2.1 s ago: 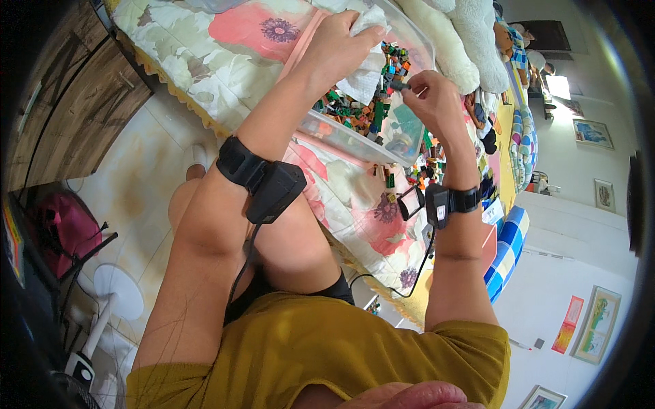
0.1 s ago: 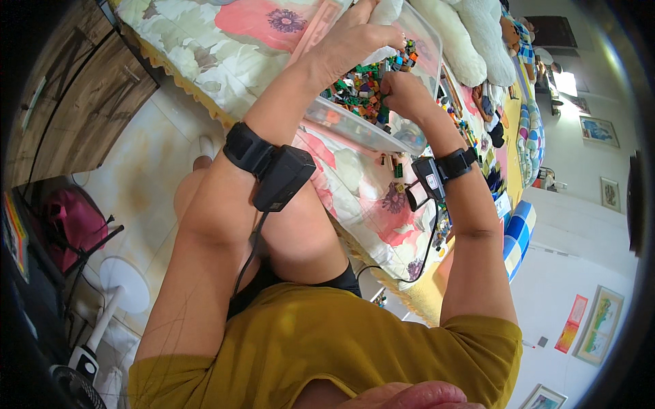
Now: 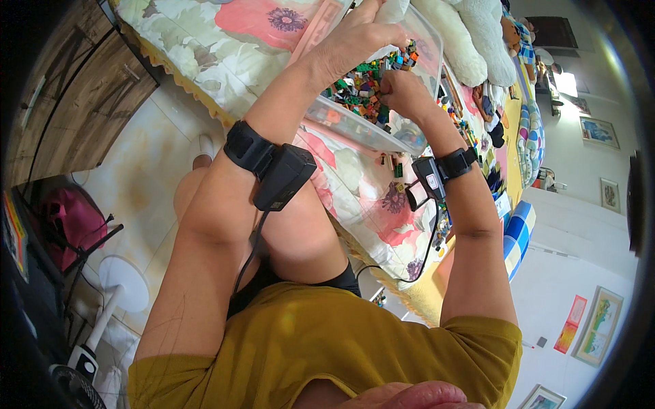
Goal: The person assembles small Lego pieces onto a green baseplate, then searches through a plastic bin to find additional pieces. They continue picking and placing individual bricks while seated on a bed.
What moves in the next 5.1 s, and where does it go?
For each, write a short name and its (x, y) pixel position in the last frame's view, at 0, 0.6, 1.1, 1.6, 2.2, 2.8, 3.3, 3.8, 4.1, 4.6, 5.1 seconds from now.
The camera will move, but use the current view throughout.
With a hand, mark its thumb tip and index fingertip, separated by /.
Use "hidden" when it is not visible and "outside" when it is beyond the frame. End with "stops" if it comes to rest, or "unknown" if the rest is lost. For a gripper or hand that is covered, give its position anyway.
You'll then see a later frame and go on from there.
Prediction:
white wipe cloth: (392, 11) (382, 37) (412, 50) (406, 49) (380, 27) (334, 5) outside outside (363, 7) (383, 24) (398, 35)
long green Lego plate: hidden (399, 75) (438, 54) (455, 53) hidden hidden hidden hidden hidden hidden hidden
small blue Lego piece: hidden hidden hidden hidden hidden hidden hidden hidden (393, 35) (416, 21) (419, 35)
left hand: (406, 42)/(402, 35) (397, 13)/(395, 19) (413, 51)/(413, 53) (403, 55)/(397, 48) (390, 32)/(376, 25) outside outside outside outside outside (410, 29)/(403, 21)
right hand: (385, 100)/(388, 90) (412, 68)/(411, 58) (450, 54)/(453, 44) (472, 62)/(480, 51) (460, 87)/(461, 86) (414, 36)/(417, 32) (371, 39)/(367, 22) (400, 30)/(391, 18) (396, 42)/(385, 28) (419, 25)/(412, 15) (399, 52)/(409, 30)

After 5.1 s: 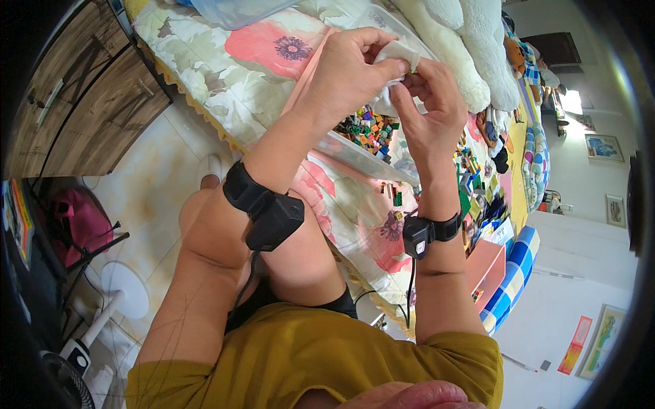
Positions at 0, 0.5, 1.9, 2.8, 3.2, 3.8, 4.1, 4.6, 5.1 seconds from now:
white wipe cloth: (394, 66) (400, 103) (368, 82) (367, 82) (367, 84) (404, 106) (352, 27) (308, 53) hidden
clear plastic bin of bricks: (374, 121) (374, 121) (374, 121) (374, 121) (374, 121) (374, 121) (374, 121) (372, 106) (359, 93)
small blue Lego piece: (418, 64) (420, 86) hidden hidden hidden hidden hidden hidden hidden
left hand: (405, 60)/(400, 51) (409, 74)/(407, 66) (376, 48)/(371, 48) (374, 48)/(369, 46) (374, 48)/(368, 48) (414, 76)/(402, 67) (377, 30)/(353, 19) (316, 82)/(295, 64) (290, 76)/(292, 75)
right hand: (395, 83)/(404, 61) (414, 98)/(424, 74) (412, 95)/(410, 92) (398, 109)/(395, 96) (392, 105)/(393, 98) (416, 93)/(415, 87) (461, 176)/(457, 171) (434, 221)/(437, 212) (427, 284)/(429, 280)

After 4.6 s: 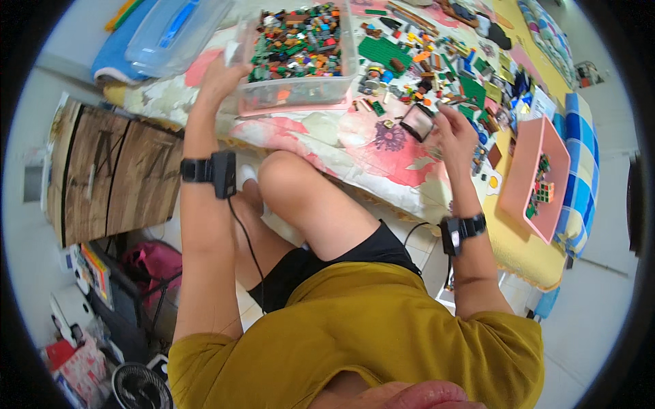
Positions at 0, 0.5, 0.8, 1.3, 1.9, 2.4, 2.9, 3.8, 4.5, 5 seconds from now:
white wipe cloth: (231, 52) hidden hidden hidden hidden (317, 96) (330, 98) (362, 106) stops
clear plastic bin of bricks: (298, 51) (291, 50) (276, 47) (258, 36) (265, 16) stops
left hand: (253, 65)/(238, 64) (239, 74)/(244, 72) (236, 86)/(238, 82) (248, 68)/(243, 78) (242, 23)/(250, 40) (312, 73)/(305, 77) (349, 61)/(349, 57) (425, 137)/(428, 133) (423, 136)/(428, 135) (429, 136)/(432, 134)
right hand: (439, 117)/(439, 107) (483, 196)/(484, 191) (480, 194)/(481, 189) (478, 194)/(480, 190) (481, 196)/(481, 191) (480, 192)/(480, 188) (569, 261)/(568, 253) (472, 179)/(476, 177) (538, 200)/(538, 194) (556, 192)/(559, 191)

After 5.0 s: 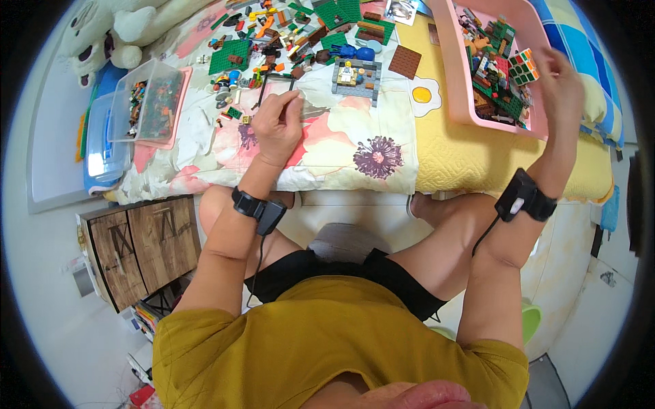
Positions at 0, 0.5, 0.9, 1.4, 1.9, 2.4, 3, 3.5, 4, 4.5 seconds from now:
gray Lego assembly: (356, 78) (347, 76) (347, 83) (396, 14) (468, 16) (460, 17) (471, 24) stops
brown square Lego plate: (404, 61) (404, 61) (404, 61) (404, 61) (404, 61) (404, 61) (404, 61) (405, 59) (408, 38) (509, 79)
left hand: (298, 99)/(299, 95) (333, 92)/(325, 90) (318, 86)/(316, 85) (359, 10)/(353, 11) outside outside outside (404, 70)/(389, 54) (406, 54)/(392, 32) (490, 78)/(490, 63)
right hand: (535, 58)/(541, 55) (385, 76)/(388, 68) (377, 143)/(374, 136) (368, 139)/(366, 131) (359, 135)/(359, 127) (359, 136)/(358, 124) (362, 135)/(359, 118) (359, 132)/(357, 124) (359, 131)/(358, 122) (344, 127)/(342, 123)

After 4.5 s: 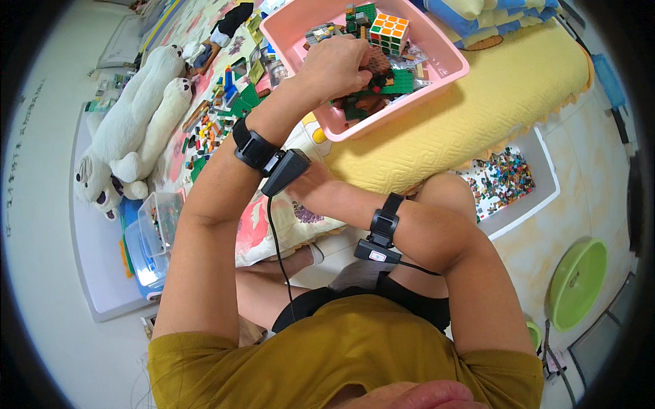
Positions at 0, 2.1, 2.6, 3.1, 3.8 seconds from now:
left hand: (365, 74)/(356, 61) (285, 30)/(278, 26) (292, 36)/(283, 23) (287, 33)/(275, 23) (261, 112)/(263, 103)
right hand: (295, 189)/(293, 186) (303, 185)/(291, 172) (300, 188)/(290, 174) (302, 186)/(287, 172) (305, 184)/(301, 180)

